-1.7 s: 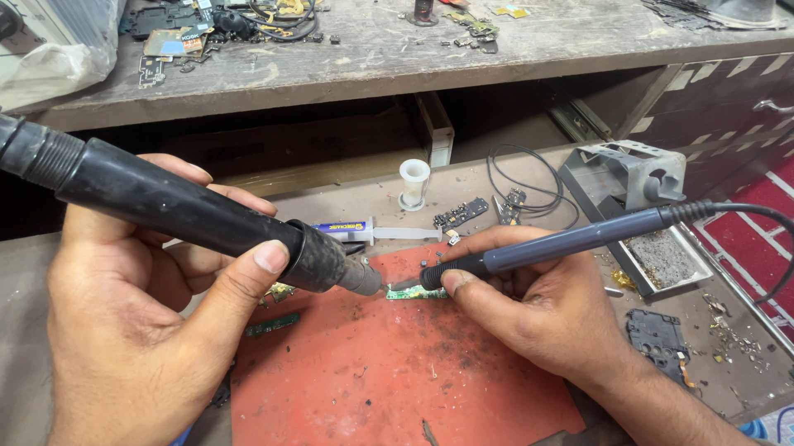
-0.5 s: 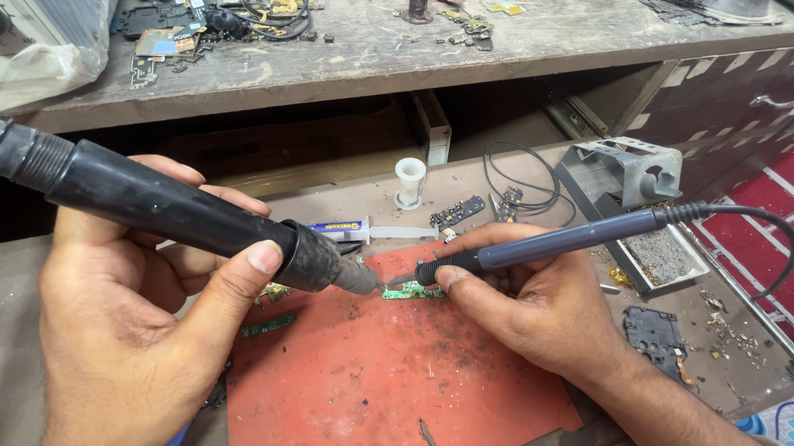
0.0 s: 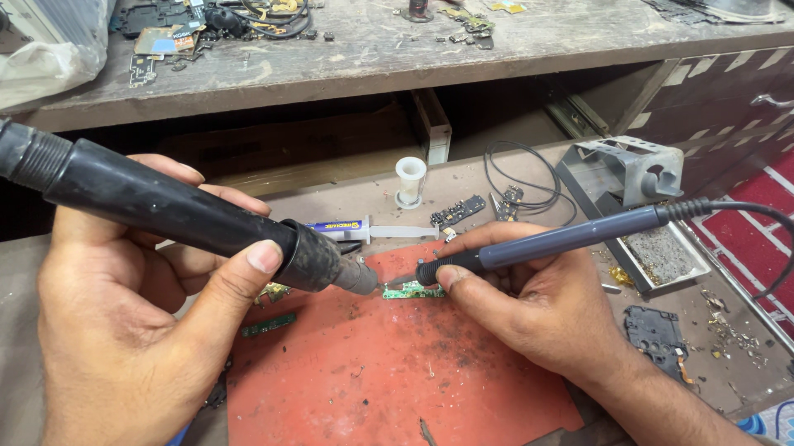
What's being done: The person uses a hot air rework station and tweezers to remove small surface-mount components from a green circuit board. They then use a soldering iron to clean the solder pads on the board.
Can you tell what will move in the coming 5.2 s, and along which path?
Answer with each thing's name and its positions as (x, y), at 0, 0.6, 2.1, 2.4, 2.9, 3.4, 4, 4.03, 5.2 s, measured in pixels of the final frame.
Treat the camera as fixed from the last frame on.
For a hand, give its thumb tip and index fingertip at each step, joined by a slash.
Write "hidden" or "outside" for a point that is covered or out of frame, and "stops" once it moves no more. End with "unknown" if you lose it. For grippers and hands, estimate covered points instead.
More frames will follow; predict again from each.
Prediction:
blue soldering iron: (548, 244) (548, 246) (567, 240) (564, 240) (565, 238) (564, 240) (562, 242) (562, 242) (569, 232)
right hand: (450, 280)/(448, 265) (448, 278)/(448, 263) (468, 274)/(465, 265) (464, 276)/(462, 266) (464, 275)/(462, 266) (464, 274)/(463, 266) (464, 273)/(462, 265) (463, 272)/(461, 264) (472, 266)/(466, 258)

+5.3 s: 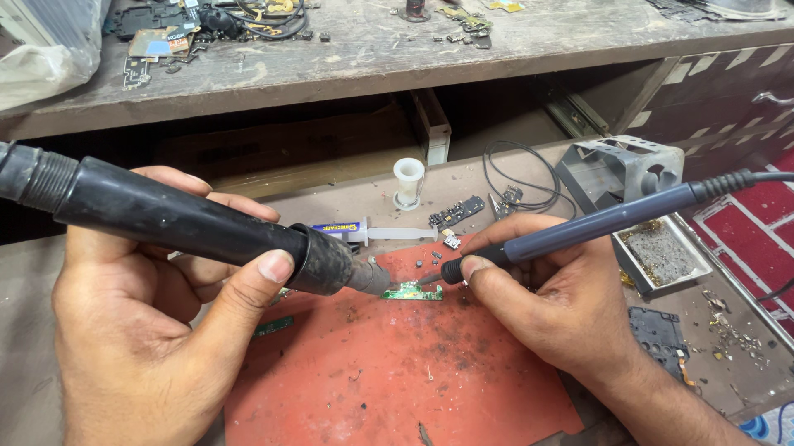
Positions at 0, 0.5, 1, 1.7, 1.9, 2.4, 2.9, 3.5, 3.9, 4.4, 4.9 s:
black hot air gun: (190, 223) (190, 223) (192, 224) (191, 223) (191, 223) (191, 224) (190, 224) (190, 225) (188, 225) (189, 226) (221, 235)
left hand: (276, 260)/(196, 186) (274, 261)/(194, 187) (275, 261)/(196, 188) (278, 261)/(200, 190) (278, 261)/(200, 189) (276, 261)/(197, 189) (275, 261)/(196, 189) (273, 261)/(197, 189) (272, 261)/(194, 188) (273, 261)/(198, 188) (300, 270)/(227, 198)

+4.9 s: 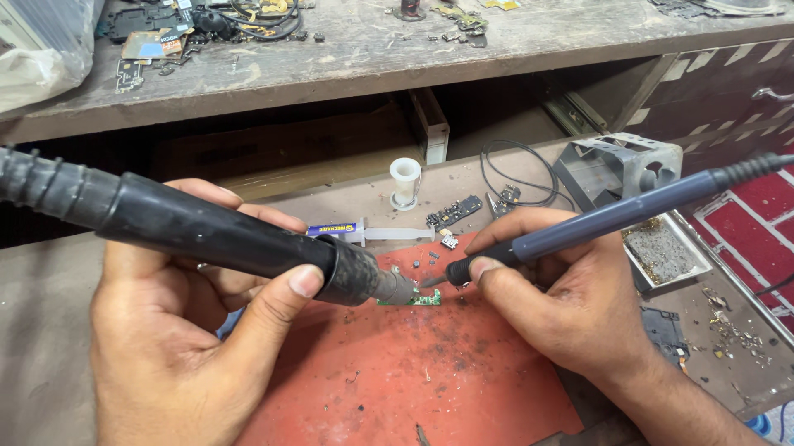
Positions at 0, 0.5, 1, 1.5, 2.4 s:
black hot air gun: (221, 237) (214, 235) (211, 234) (176, 224) (208, 232)
blue soldering iron: (583, 228) (600, 229) (594, 236) (580, 244) (593, 236)
left hand: (300, 272)/(227, 199) (297, 269)/(222, 198) (296, 269)/(219, 197) (272, 257)/(185, 187) (294, 265)/(213, 199)
right hand: (483, 266)/(476, 258) (499, 268)/(494, 263) (501, 279)/(500, 278) (481, 281)/(478, 275) (493, 260)/(487, 253)

